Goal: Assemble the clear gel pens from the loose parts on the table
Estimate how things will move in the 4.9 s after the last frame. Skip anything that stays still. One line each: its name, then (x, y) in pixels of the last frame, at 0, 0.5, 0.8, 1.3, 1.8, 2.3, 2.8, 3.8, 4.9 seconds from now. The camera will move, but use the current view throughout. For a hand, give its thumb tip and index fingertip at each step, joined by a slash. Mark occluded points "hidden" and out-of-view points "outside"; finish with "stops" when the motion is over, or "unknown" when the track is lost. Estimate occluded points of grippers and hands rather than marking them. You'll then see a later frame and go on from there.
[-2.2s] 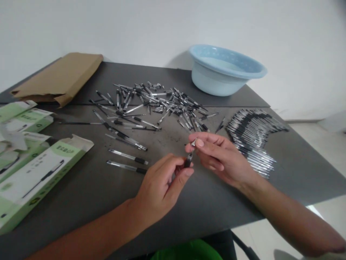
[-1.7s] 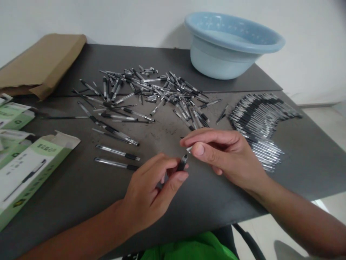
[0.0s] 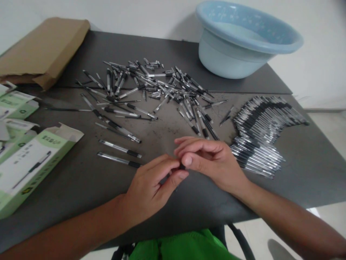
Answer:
clear pen barrel with black grip: (181, 168) (179, 176) (177, 168) (178, 167) (178, 172) (178, 171) (176, 174) (176, 170) (167, 161)
silver cone pen tip: (185, 156) (183, 152) (177, 146) (179, 146) (178, 145) (181, 148) (181, 148) (180, 148) (175, 153)
left hand: (182, 171)/(188, 171) (182, 167)/(185, 174) (179, 163)/(181, 172) (181, 163)/(182, 172) (182, 164)/(184, 172) (182, 166)/(184, 177) (183, 164)/(182, 176) (181, 164)/(183, 176) (166, 166)/(176, 173)
right hand: (182, 164)/(179, 155) (178, 164)/(177, 151) (179, 151)/(163, 148) (182, 147)/(163, 144) (177, 154)/(173, 146) (180, 154)/(170, 148) (178, 154)/(174, 148) (180, 153)/(172, 148) (187, 106)/(185, 104)

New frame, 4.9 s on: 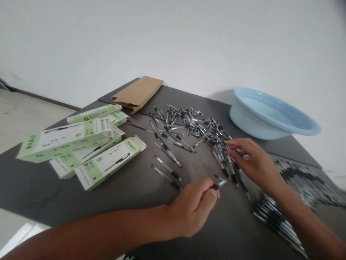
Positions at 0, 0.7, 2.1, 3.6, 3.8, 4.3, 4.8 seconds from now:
clear pen barrel with black grip: (214, 188) (213, 188) (204, 177) (201, 172) (201, 173) (204, 178) (213, 191)
silver cone pen tip: (222, 183) (221, 185) (211, 169) (207, 161) (207, 162) (213, 170) (225, 187)
clear pen cap: hidden hidden (213, 145) (216, 177) (220, 175) (220, 177) (223, 190)
left hand: (216, 191)/(219, 202) (216, 192)/(214, 201) (213, 178)/(207, 190) (224, 183)/(218, 172) (223, 183)/(218, 173) (222, 182)/(221, 181) (225, 196)/(227, 193)
right hand: (230, 151)/(226, 148) (201, 134)/(198, 134) (212, 148)/(210, 147) (225, 181)/(215, 175) (227, 186)/(216, 177) (221, 182)/(210, 173) (201, 139)/(199, 137)

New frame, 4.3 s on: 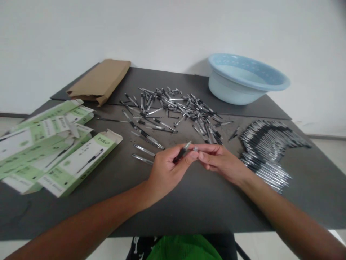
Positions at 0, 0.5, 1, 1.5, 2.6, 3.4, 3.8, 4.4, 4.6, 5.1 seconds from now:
clear pen barrel with black grip: (180, 155) (191, 164) (192, 161) (183, 157) (180, 152) (177, 148) (173, 145) (178, 147) (177, 146) (186, 161)
silver cone pen tip: (188, 145) (200, 157) (201, 155) (191, 148) (181, 140) (177, 134) (173, 130) (182, 133) (180, 132) (188, 148)
clear pen cap: (196, 149) (199, 160) (197, 156) (194, 152) (189, 148) (190, 145) (186, 139) (192, 146) (191, 143) (200, 157)
black pen cap clip: hidden hidden hidden (200, 133) (202, 165) (198, 163) (191, 161) (191, 164) (196, 158) (214, 152)
left hand: (196, 154)/(197, 153) (200, 165)/(203, 162) (200, 164)/(203, 162) (194, 154)/(195, 153) (192, 150)/(189, 153) (196, 148)/(188, 149) (192, 142)/(185, 144) (197, 150)/(189, 147) (197, 146)/(188, 145) (200, 159)/(198, 161)
right hand: (197, 153)/(189, 148) (179, 118)/(177, 116) (174, 118)/(175, 114) (200, 133)/(192, 127) (208, 159)/(198, 160) (206, 166)/(199, 160) (201, 173)/(196, 166) (193, 173)/(191, 165) (198, 169)/(191, 153) (212, 161)/(205, 145)

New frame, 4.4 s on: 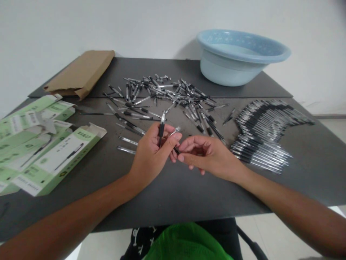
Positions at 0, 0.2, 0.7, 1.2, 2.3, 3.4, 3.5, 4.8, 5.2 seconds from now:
clear pen barrel with black grip: (161, 133) (159, 132) (169, 147) (171, 152) (172, 154) (175, 155) (175, 155) (176, 158) (178, 160)
silver cone pen tip: (163, 117) (161, 116) (170, 133) (174, 137) (177, 137) (183, 141) (183, 141) (186, 146) (190, 148)
clear pen cap: (176, 131) (174, 127) (184, 142) (185, 145) (185, 148) (188, 149) (188, 149) (190, 153) (193, 154)
black pen cap clip: (177, 151) (182, 144) (198, 134) (191, 140) (187, 146) (191, 147) (190, 147) (195, 151) (196, 152)
left hand: (182, 135)/(174, 133) (180, 130)/(172, 131) (183, 144)/(183, 147) (188, 149)/(183, 153) (188, 150)/(183, 157) (192, 156)/(188, 164) (192, 156)/(189, 164) (195, 160)/(189, 167) (197, 161)/(187, 169)
right hand: (178, 160)/(178, 153) (185, 155)/(177, 139) (196, 145)/(188, 127) (196, 148)/(189, 135) (198, 151)/(185, 147) (200, 156)/(189, 155) (200, 155)/(189, 154) (200, 161)/(198, 157) (200, 162)/(193, 148)

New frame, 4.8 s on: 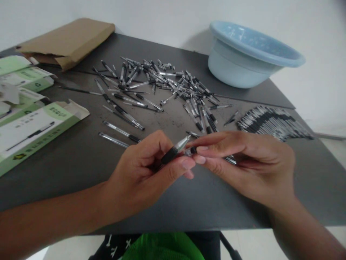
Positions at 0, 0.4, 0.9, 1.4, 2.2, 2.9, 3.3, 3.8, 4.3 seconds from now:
clear pen barrel with black grip: (168, 157) (170, 159) (173, 159) (173, 149) (170, 142) (166, 143) (165, 149) (166, 151) (163, 146)
silver cone pen tip: (183, 142) (187, 146) (193, 149) (189, 134) (185, 130) (181, 134) (182, 142) (181, 144) (175, 132)
clear pen cap: (187, 152) (191, 154) (188, 151) (186, 148) (189, 142) (190, 142) (189, 146) (192, 148) (191, 143)
black pen cap clip: (194, 150) (196, 152) (197, 153) (194, 141) (197, 135) (197, 135) (197, 137) (198, 140) (195, 147)
left hand: (192, 162)/(182, 169) (194, 164)/(180, 172) (196, 166)/(179, 170) (196, 159)/(177, 168) (192, 153)/(184, 156) (188, 152)/(181, 155) (186, 155)/(181, 156) (190, 160)/(187, 155) (190, 153)/(186, 155)
right hand: (198, 164)/(198, 159) (197, 165)/(193, 146) (198, 168)/(199, 151) (193, 154)/(193, 138) (197, 146)/(201, 130) (196, 150)/(202, 131) (197, 152)/(199, 134) (198, 153)/(198, 136) (195, 150)/(196, 134)

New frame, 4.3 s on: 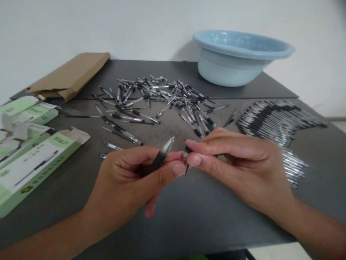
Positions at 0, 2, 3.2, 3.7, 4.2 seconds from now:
clear pen barrel with black grip: (157, 162) (162, 156) (148, 144) (147, 145) (148, 148)
silver cone pen tip: (168, 145) (169, 135) (151, 121) (151, 117) (154, 121)
clear pen cap: (184, 156) (184, 161) (177, 159) (178, 155) (179, 159)
black pen cap clip: (187, 160) (184, 172) (178, 162) (180, 162) (181, 169)
left hand: (186, 166)/(183, 167) (187, 162)/(189, 168) (176, 148)/(160, 163) (173, 146)/(176, 145) (174, 151)/(178, 150)
right hand: (189, 163)/(185, 147) (184, 173)/(182, 168) (183, 175)/(189, 157) (185, 182)/(191, 174) (180, 200)/(179, 167)

